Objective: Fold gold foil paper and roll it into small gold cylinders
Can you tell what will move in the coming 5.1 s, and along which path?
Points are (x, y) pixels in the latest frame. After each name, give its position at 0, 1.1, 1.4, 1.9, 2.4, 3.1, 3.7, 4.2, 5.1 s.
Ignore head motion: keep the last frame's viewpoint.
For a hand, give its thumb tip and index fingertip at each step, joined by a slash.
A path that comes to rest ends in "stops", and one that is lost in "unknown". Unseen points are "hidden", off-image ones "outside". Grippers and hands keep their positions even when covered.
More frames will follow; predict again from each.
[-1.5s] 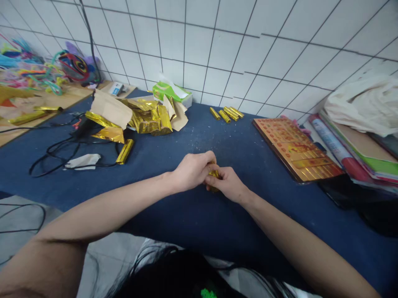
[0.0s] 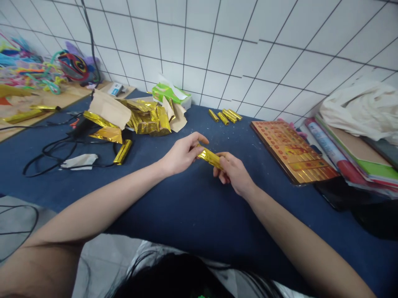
folded gold foil strip: (210, 158) (210, 172) (208, 165) (209, 179) (205, 161) (206, 161) (207, 157) (206, 154) (205, 163)
left hand: (201, 148)/(206, 144) (211, 159)/(205, 167) (206, 150)/(200, 159) (211, 163)/(204, 173) (203, 146)/(196, 157) (202, 147)/(196, 157) (204, 157)/(206, 152) (199, 156)/(201, 152) (193, 169)/(194, 169)
right hand: (218, 156)/(211, 158) (210, 165)/(216, 180) (212, 163)/(217, 178) (205, 171)/(212, 184) (212, 162)/(214, 177) (211, 164)/(213, 179) (220, 154)/(216, 161) (224, 154)/(224, 154) (210, 169)/(208, 171)

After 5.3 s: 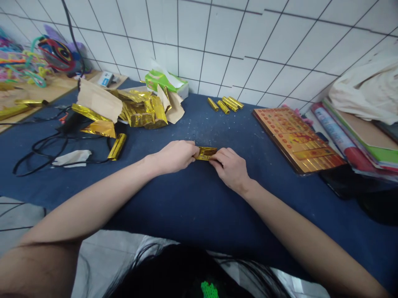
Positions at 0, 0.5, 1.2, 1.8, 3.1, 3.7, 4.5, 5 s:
left hand: (192, 157)/(193, 160) (190, 154)/(191, 158) (193, 154)/(185, 155) (191, 156)/(194, 156) (203, 147)/(199, 150) (201, 140)/(199, 144) (201, 137)/(198, 142) (202, 140)/(201, 143)
right hand: (211, 159)/(210, 161) (212, 156)/(214, 161) (212, 157)/(216, 163) (212, 159)/(213, 160) (212, 155)/(214, 165) (213, 154)/(217, 164) (213, 154)/(212, 161) (213, 154)/(211, 160)

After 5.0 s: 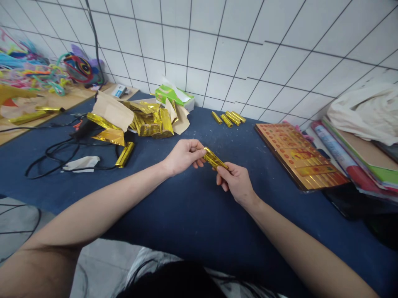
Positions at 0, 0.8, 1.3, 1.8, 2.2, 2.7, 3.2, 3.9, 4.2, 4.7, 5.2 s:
folded gold foil strip: (214, 160) (215, 157) (206, 172) (215, 171) (214, 169) (214, 166) (209, 171) stops
left hand: (207, 152)/(206, 155) (211, 154)/(208, 153) (211, 171)/(208, 172) (210, 176)/(210, 173) (209, 170)/(208, 171) (210, 165)/(209, 165) (203, 169)/(202, 170) (198, 170)/(199, 174) (198, 179)/(199, 177) (200, 167)/(200, 167) (197, 168)/(200, 171)
right hand: (217, 166)/(215, 172) (219, 165)/(215, 172) (220, 164)/(219, 168) (227, 159)/(228, 175) (224, 162)/(229, 178) (226, 159)/(227, 176) (219, 164)/(222, 164) (214, 175)/(214, 179) (213, 178)/(213, 177) (214, 174)/(214, 178) (214, 175)/(215, 178)

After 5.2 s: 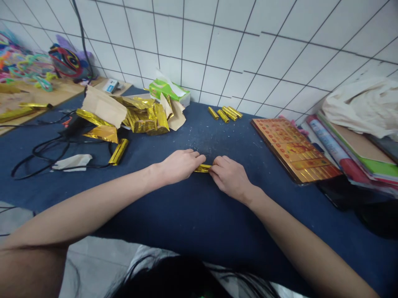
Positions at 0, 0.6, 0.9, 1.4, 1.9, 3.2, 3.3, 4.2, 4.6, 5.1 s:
left hand: (194, 165)/(196, 167) (195, 163)/(197, 166) (197, 166)/(195, 167) (197, 161)/(195, 166) (196, 162)/(193, 167) (191, 162)/(194, 165) (190, 162)/(194, 166) (198, 154)/(197, 160) (202, 155)/(201, 158) (204, 153)/(198, 155)
right hand: (211, 170)/(212, 174) (213, 166)/(211, 168) (213, 164)/(210, 167) (213, 168)/(212, 166) (215, 163)/(215, 170) (214, 167)/(214, 169) (214, 167)/(214, 170) (209, 167)/(211, 177) (209, 168)/(210, 179) (207, 171)/(212, 186)

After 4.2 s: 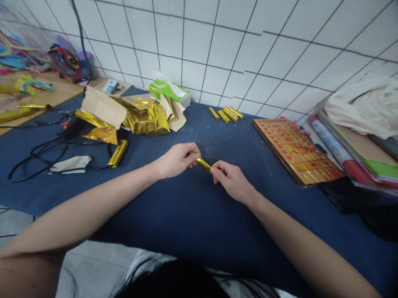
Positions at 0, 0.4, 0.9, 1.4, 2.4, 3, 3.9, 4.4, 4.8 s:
left hand: (198, 156)/(198, 162) (203, 157)/(202, 160) (205, 155)/(199, 157) (217, 175)/(210, 175) (214, 171)/(207, 171) (205, 155)/(202, 162) (205, 159)/(199, 166) (200, 162)/(201, 163) (207, 162)/(197, 171)
right hand: (210, 170)/(212, 179) (210, 170)/(211, 182) (208, 174)/(213, 188) (207, 178)/(208, 190) (205, 177)/(206, 187) (209, 175)/(216, 188) (208, 176)/(211, 188) (207, 174)/(209, 182) (208, 174)/(207, 185)

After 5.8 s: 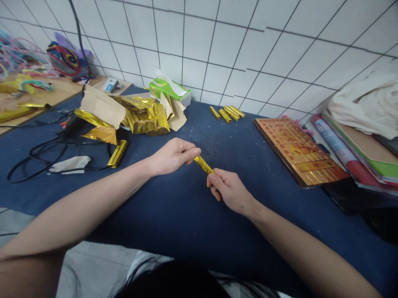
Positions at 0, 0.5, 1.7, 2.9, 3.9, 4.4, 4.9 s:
folded gold foil strip: (203, 165) (205, 164) (206, 166) (206, 176) (205, 166) (207, 162) (208, 175)
left hand: (203, 152)/(188, 165) (202, 148)/(186, 168) (201, 161)/(191, 169) (211, 169)/(197, 181) (199, 158)/(189, 167) (200, 154)/(188, 164) (208, 179)/(202, 184)
right hand: (209, 174)/(210, 188) (214, 170)/(218, 176) (212, 173)/(214, 185) (206, 179)/(210, 187) (210, 170)/(218, 184) (218, 164)/(223, 179) (208, 176)/(217, 190)

